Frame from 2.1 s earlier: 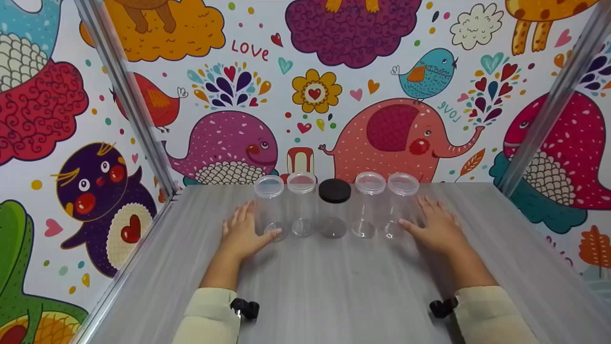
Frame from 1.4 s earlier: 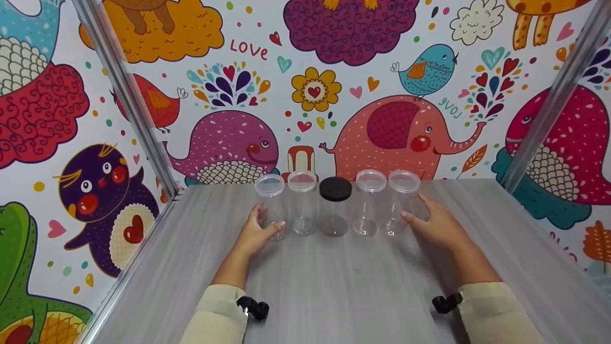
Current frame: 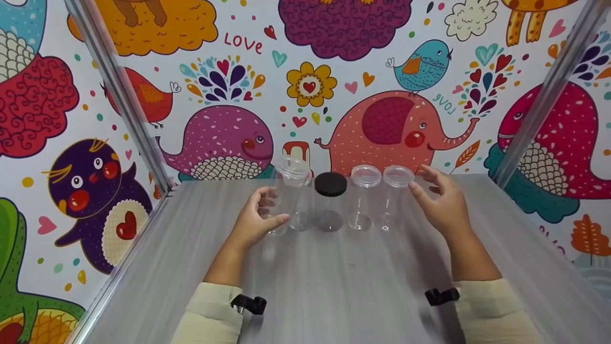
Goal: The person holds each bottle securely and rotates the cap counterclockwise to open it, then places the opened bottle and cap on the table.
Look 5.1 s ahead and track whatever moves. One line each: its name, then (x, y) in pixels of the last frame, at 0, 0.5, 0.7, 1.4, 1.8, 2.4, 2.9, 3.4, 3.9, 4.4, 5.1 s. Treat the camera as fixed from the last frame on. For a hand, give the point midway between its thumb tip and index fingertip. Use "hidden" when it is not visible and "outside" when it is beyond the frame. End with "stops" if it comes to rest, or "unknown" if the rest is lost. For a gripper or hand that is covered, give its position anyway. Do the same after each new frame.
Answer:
clear plastic jar: (284, 202) (307, 199) (312, 199) (330, 199) (332, 201) stops
clear screw lid: (293, 168) (327, 174) (335, 175) (354, 179) (360, 182) stops
left hand: (282, 208) (303, 209) (309, 208) (323, 208) (325, 210) (326, 212) stops
right hand: (413, 179) (394, 182) (387, 183) (365, 185) (358, 187) stops

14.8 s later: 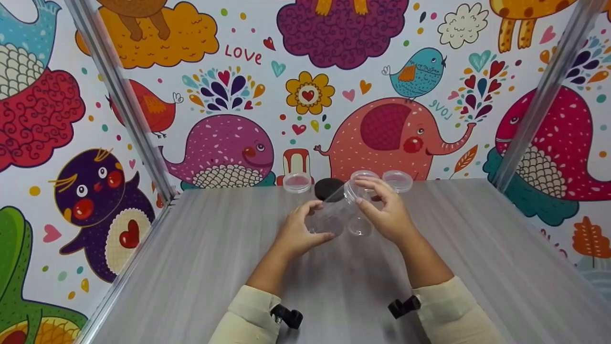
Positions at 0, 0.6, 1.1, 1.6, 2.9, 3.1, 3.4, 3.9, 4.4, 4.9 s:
clear plastic jar: (331, 211) (331, 211) (331, 211) (331, 211) (299, 204) (288, 205) (259, 203) (225, 202) (213, 203) (208, 202)
clear screw lid: (357, 192) (357, 192) (357, 192) (357, 192) (379, 196) (389, 191) (414, 189) (431, 191) (418, 212) (412, 222)
left hand: (328, 223) (328, 223) (328, 222) (329, 223) (297, 215) (282, 214) (259, 214) (227, 211) (212, 210) (206, 210)
right hand: (355, 196) (354, 198) (356, 199) (355, 197) (376, 196) (388, 194) (413, 190) (430, 190) (420, 213) (414, 225)

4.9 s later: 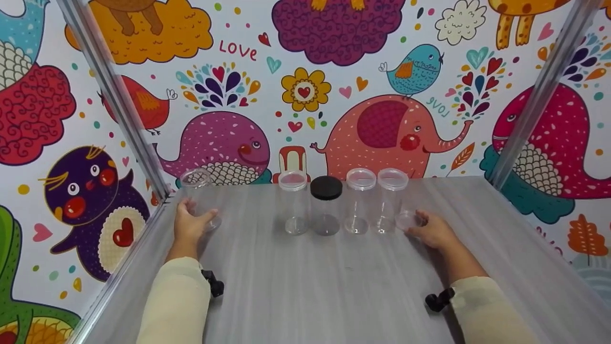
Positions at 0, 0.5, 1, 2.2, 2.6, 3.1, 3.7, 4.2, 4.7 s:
clear plastic jar: (294, 206) (294, 206) (294, 206) (294, 206) (294, 206) (294, 208) (289, 207) (298, 197) (313, 199)
clear screw lid: (292, 180) (292, 180) (292, 180) (292, 180) (292, 180) (292, 180) (287, 177) (308, 169) (333, 170)
left hand: (201, 208) (199, 208) (193, 206) (267, 218) (284, 218) (294, 218) (289, 215) (293, 209) (309, 209)
right hand: (410, 223) (410, 225) (413, 204) (401, 188) (398, 190) (399, 188) (395, 188) (390, 184) (373, 180)

